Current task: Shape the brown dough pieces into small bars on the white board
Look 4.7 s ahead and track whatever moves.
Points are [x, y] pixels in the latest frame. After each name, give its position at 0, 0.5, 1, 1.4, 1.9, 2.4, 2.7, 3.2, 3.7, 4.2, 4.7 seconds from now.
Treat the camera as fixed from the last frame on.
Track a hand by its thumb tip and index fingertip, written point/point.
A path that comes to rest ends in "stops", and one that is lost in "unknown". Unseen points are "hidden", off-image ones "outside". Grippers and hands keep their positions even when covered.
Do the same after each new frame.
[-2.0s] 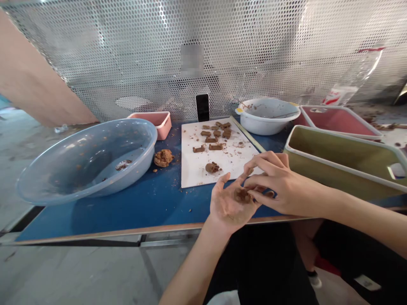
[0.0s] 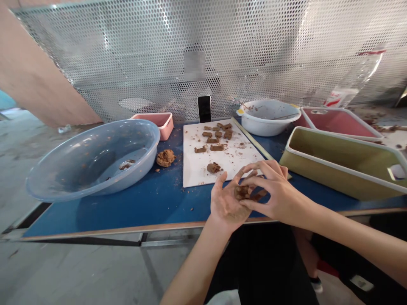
small brown dough piece: [242, 192] [246, 187] [251, 188] [252, 188] [252, 186] [252, 184] [252, 179] [240, 163] [234, 152] [230, 150] [230, 152]
left hand: [228, 171]/[248, 167] [233, 180]/[248, 175] [234, 192]/[247, 188] [233, 193]/[243, 189] [233, 194]/[244, 182] [233, 194]/[244, 184] [218, 194]/[226, 182] [189, 187]/[191, 182] [189, 188]/[193, 187] stops
right hand: [241, 196]/[241, 190] [247, 191]/[249, 186] [250, 191]/[251, 184] [249, 192]/[248, 181] [245, 194]/[245, 180] [247, 192]/[247, 178] [249, 186]/[250, 174] [240, 168]/[241, 161] [234, 159]/[235, 155] [231, 157]/[231, 153] [231, 156]/[231, 152]

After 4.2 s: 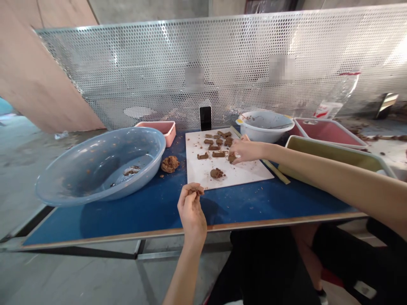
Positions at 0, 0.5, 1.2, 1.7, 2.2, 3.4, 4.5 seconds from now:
left hand: [196, 191]/[200, 190] [197, 191]/[201, 190] [232, 151]/[232, 151] [230, 157]/[231, 157] [228, 159]/[230, 158] [228, 160]/[231, 161] [226, 157]/[229, 155]
right hand: [232, 163]/[232, 160] [233, 162]/[232, 159] [238, 152]/[234, 151] [235, 157]/[232, 154] [234, 160]/[230, 153] stops

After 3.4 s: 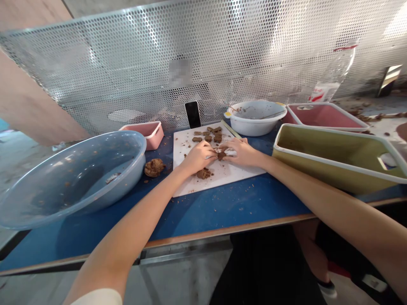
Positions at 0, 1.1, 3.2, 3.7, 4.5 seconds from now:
right hand: [222, 158]/[218, 150] [222, 159]/[217, 150] [286, 130]/[280, 123] [232, 153]/[219, 152] [232, 159]/[220, 157]

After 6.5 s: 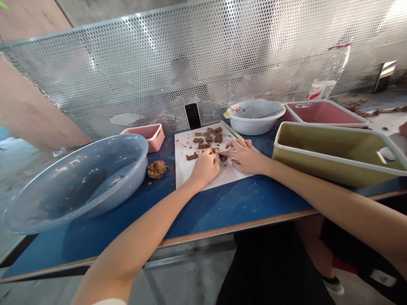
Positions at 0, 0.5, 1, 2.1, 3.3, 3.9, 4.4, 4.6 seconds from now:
left hand: [213, 159]/[220, 162] [214, 159]/[221, 160] [215, 158]/[220, 158] [222, 155]/[222, 156] [222, 156]/[222, 156] [211, 153]/[217, 150] stops
right hand: [233, 160]/[219, 154] [232, 159]/[219, 153] [227, 158]/[219, 152] [225, 156]/[222, 154] [227, 156]/[222, 154] [231, 156]/[221, 156] stops

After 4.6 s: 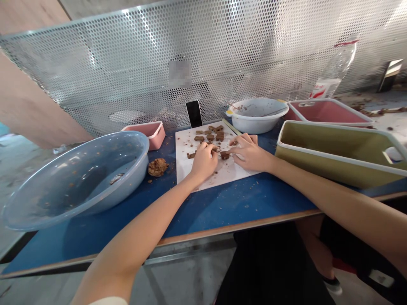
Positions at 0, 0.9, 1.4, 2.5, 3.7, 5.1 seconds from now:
left hand: [213, 152]/[219, 151] [213, 153]/[219, 153] [214, 153]/[220, 153] [216, 158]/[219, 155] [218, 159]/[219, 164] [217, 159]/[220, 164]
right hand: [232, 156]/[224, 155] [228, 159]/[221, 155] [231, 155]/[225, 154] [298, 129]/[291, 130] [230, 159]/[226, 155] [229, 160]/[225, 157]

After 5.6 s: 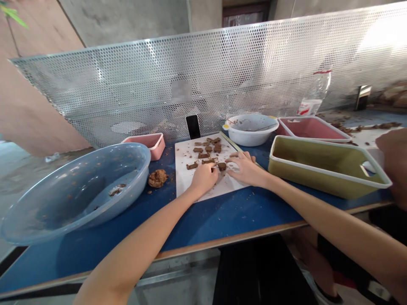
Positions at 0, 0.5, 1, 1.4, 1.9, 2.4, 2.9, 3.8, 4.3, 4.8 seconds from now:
right hand: [226, 170]/[224, 163] [220, 170]/[215, 164] [220, 169]/[217, 164] [219, 169]/[217, 165] [221, 169]/[220, 165] [221, 169]/[220, 165] [221, 170]/[221, 165] [221, 170]/[220, 166] [277, 136]/[278, 137] [293, 144]/[283, 136]

